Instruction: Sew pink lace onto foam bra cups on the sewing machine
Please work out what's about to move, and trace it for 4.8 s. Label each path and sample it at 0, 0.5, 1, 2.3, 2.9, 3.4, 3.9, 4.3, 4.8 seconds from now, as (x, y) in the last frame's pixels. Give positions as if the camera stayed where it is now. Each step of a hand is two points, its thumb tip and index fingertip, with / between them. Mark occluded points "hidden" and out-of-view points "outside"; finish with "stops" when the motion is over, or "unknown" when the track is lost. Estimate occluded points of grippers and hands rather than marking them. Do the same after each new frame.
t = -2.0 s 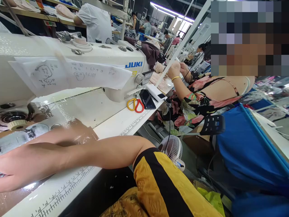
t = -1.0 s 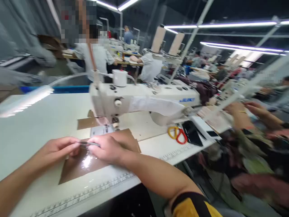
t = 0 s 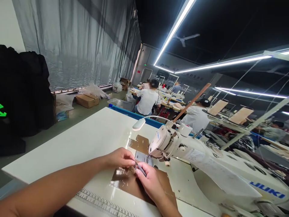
small metal thread snips: (140, 168) (139, 166) (139, 164) (134, 164) (132, 167) (133, 167) (136, 166) (137, 163) (137, 161)
left hand: (135, 162)/(133, 165) (131, 163)/(128, 166) (132, 164)/(126, 168) (132, 156)/(128, 161) (134, 155)/(127, 161) (133, 156)/(128, 161) (133, 155)/(127, 162) (133, 163)/(128, 167) (131, 160)/(129, 164)
right hand: (136, 168)/(135, 171) (141, 162)/(141, 162) (140, 163)/(139, 164) (139, 166)/(137, 165) (142, 162)/(141, 160) (144, 161)/(141, 160) (143, 161)/(142, 161) (143, 161)/(142, 161) (141, 164)/(141, 164)

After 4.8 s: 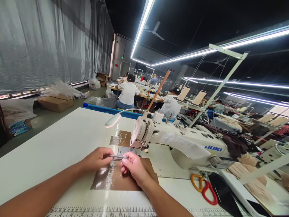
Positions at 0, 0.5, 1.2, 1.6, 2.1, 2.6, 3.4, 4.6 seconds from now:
small metal thread snips: (118, 157) (115, 156) (115, 157) (115, 159) (120, 165) (118, 164) stops
left hand: (112, 158)/(111, 162) (112, 154)/(113, 150) (112, 155)/(114, 148) (112, 160)/(114, 153) (112, 166)/(117, 158) (111, 167)/(117, 159) (114, 163)/(116, 157) (114, 165)/(117, 159)
right hand: (121, 159)/(123, 159) (119, 162)/(123, 164) (118, 163)/(123, 166) (118, 164)/(121, 165) (118, 169)/(119, 172) (117, 165)/(119, 173) (122, 159)/(123, 175) (122, 160)/(124, 176)

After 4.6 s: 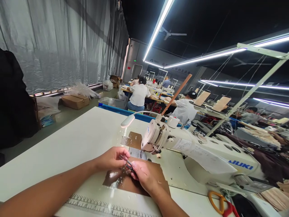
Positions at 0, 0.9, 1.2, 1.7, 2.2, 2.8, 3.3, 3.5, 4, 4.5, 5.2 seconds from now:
left hand: (126, 165)/(128, 159) (130, 161)/(128, 159) (129, 157)/(125, 159) (130, 169)/(127, 172) (125, 176)/(128, 175) (129, 165)/(129, 168) (127, 171)/(126, 169) (126, 170)/(127, 168) (126, 175)/(133, 169) (126, 168)/(131, 163) (129, 167)/(132, 161)
right hand: (133, 161)/(135, 177) (133, 161)/(132, 175) (131, 164)/(131, 176) (128, 176)/(125, 177) (127, 175)/(126, 179) (127, 173)/(128, 171) (127, 170)/(127, 172) (129, 166)/(128, 172) (129, 167)/(124, 170) (128, 167)/(124, 170) (124, 172)/(128, 178)

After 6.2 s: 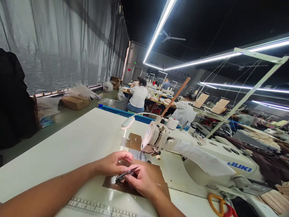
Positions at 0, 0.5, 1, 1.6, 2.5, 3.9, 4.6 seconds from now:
small metal thread snips: (127, 174) (135, 164) (133, 166) (133, 171) stops
left hand: (129, 171)/(132, 163) (123, 170)/(128, 168) (125, 171)/(124, 173) (123, 171)/(125, 173) (125, 172)/(126, 172) (130, 180)/(130, 173) (131, 180)/(128, 174)
right hand: (125, 175)/(123, 180) (130, 165)/(129, 168) (128, 171)/(128, 171) (128, 175)/(125, 166) (126, 176)/(125, 170) stops

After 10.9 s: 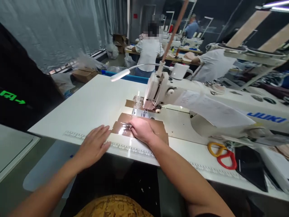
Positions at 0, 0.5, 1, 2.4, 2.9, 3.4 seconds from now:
small metal thread snips: (126, 125) (136, 120) (136, 120) (138, 119) (135, 117) (134, 118)
left hand: (109, 143)/(112, 132) (128, 151)/(130, 134) (125, 108)/(122, 99) (158, 93)/(160, 89) (119, 84)/(117, 80) (105, 112)/(109, 106)
right hand: (132, 126)/(130, 127) (134, 121)/(132, 121) (133, 121)/(132, 123) (132, 117)/(135, 123) stops

